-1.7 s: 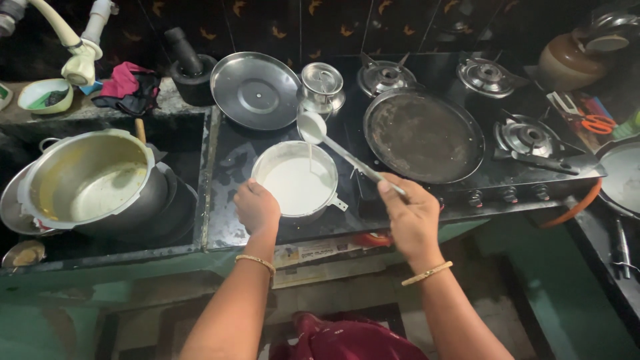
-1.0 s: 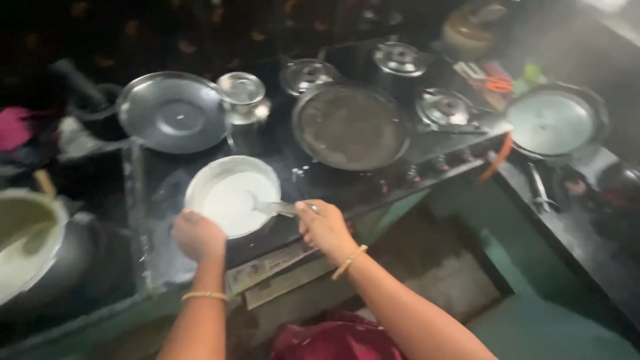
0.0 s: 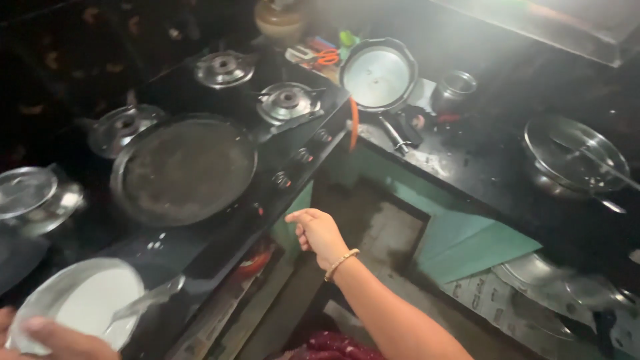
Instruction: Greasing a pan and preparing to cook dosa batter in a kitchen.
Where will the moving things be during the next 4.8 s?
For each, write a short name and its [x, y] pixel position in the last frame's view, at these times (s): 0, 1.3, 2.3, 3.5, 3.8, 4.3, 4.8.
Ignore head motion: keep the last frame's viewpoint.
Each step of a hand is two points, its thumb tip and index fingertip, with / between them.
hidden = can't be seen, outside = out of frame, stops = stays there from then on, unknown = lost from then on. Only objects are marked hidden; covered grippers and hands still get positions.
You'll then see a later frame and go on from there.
red-handled knife with onion half on its tip: [434, 119] [442, 121] [399, 101] [206, 174] [212, 171] [152, 198] [130, 159]
left hand: [112, 285]/[101, 280] [324, 182]/[308, 149] [328, 216]/[313, 200] [169, 306]/[154, 294] [151, 303]/[124, 294] [138, 309]/[107, 306] [137, 307]/[106, 306]
right hand: [295, 216]/[289, 222] [421, 122]/[415, 125] [393, 110]/[388, 104] [216, 184]/[217, 176] [219, 184]/[220, 175] [173, 206]/[169, 197] [148, 169]/[141, 158]

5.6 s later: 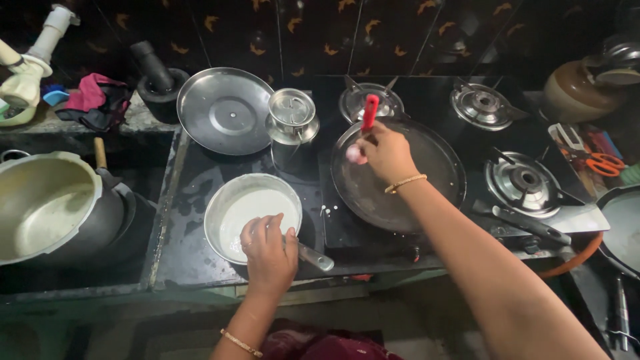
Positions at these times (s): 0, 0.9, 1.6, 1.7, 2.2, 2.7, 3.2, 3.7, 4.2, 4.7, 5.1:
red-handled knife with onion half on its tip: [365, 130] [396, 179] [446, 167] [453, 171] [358, 150] [356, 148] [365, 137] [385, 140] [450, 159] [425, 177] [366, 141]
left hand: [292, 232]/[280, 214] [290, 232]/[278, 215] [289, 233]/[277, 216] [289, 233]/[277, 216] [287, 234]/[277, 217] [286, 233]/[277, 216] [285, 235]/[275, 217] [281, 237]/[276, 216] stops
right hand: [361, 144]/[363, 135] [393, 190]/[397, 180] [430, 185]/[443, 173] [439, 184]/[453, 174] [360, 160]/[360, 147] [355, 158]/[357, 146] [366, 148]/[369, 138] [383, 151]/[389, 141] [444, 169]/[449, 160] [419, 187]/[422, 181] [363, 154]/[367, 137]

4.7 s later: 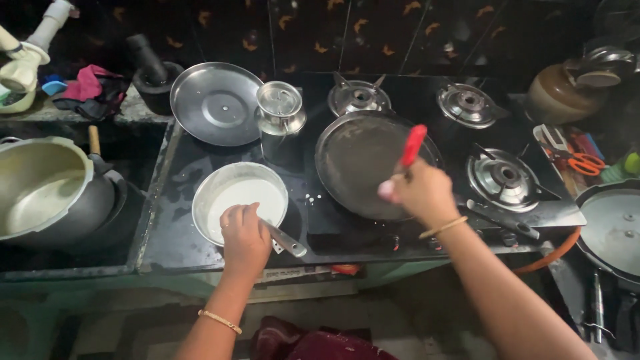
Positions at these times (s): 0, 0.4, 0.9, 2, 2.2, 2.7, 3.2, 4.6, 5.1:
red-handled knife with onion half on its tip: [402, 167] [347, 132] [347, 163] [391, 122] [347, 147] [373, 150] [402, 153] [366, 112] [335, 139]
right hand: [395, 177]/[399, 172] [344, 145]/[348, 129] [342, 174]/[346, 160] [380, 137]/[388, 127] [349, 153]/[352, 142] [368, 161]/[373, 152] [391, 168]/[402, 158] [356, 131]/[365, 117] [335, 152]/[337, 138]

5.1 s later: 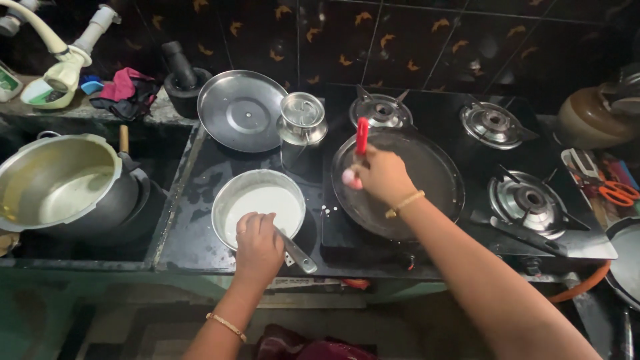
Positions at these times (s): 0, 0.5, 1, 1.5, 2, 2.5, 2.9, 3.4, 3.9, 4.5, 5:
red-handled knife with onion half on its tip: [358, 153] [368, 130] [357, 168] [394, 149] [449, 152] [403, 157] [407, 191] [436, 164] [374, 178] [422, 178] [369, 157]
right hand: [356, 167]/[360, 152] [362, 146]/[368, 134] [356, 175]/[361, 166] [385, 167]/[398, 151] [432, 171]/[448, 158] [392, 176]/[405, 162] [394, 207]/[410, 194] [422, 183]/[437, 172] [368, 193]/[379, 183] [414, 194]/[427, 179] [361, 176]/[371, 162]

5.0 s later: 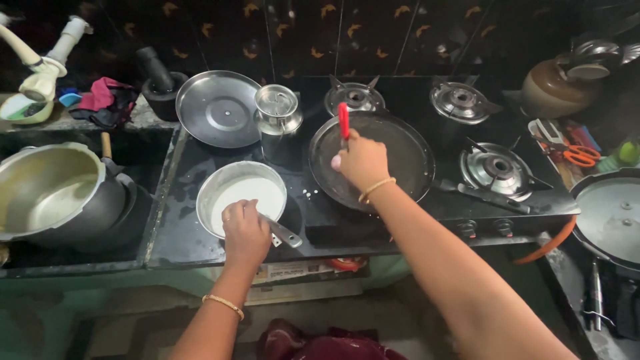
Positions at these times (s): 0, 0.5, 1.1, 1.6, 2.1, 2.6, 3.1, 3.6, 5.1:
red-handled knife with onion half on its tip: [343, 139] [376, 113] [342, 138] [331, 140] [340, 162] [359, 108] [362, 125] [407, 127] [347, 168]
right hand: [337, 157]/[346, 143] [369, 133]/[380, 114] [341, 149]/[344, 140] [330, 150]/[331, 143] [335, 176]/[336, 164] [355, 123]/[361, 114] [356, 139]/[365, 134] [401, 141]/[409, 137] [342, 180]/[347, 171]

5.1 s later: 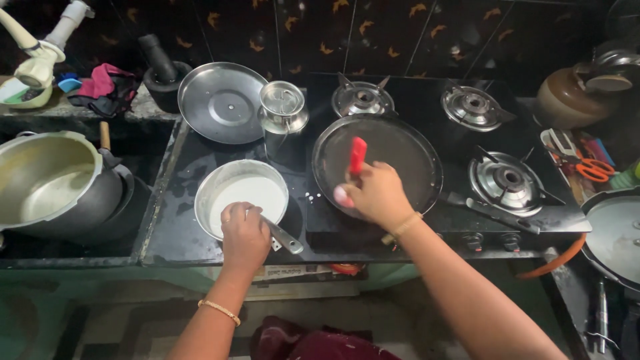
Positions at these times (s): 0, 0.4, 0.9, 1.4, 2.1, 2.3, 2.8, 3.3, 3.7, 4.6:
red-handled knife with onion half on its tip: [352, 174] [332, 136] [368, 179] [399, 116] [417, 143] [406, 148] [372, 130] [384, 172] [348, 123] [397, 173]
right hand: [346, 186]/[352, 177] [330, 150]/[333, 139] [357, 192]/[365, 181] [390, 134]/[399, 123] [402, 163]/[414, 158] [392, 166]/[408, 158] [361, 148]/[372, 142] [376, 192]/[386, 185] [340, 146]/[350, 134] [377, 185]/[381, 184]

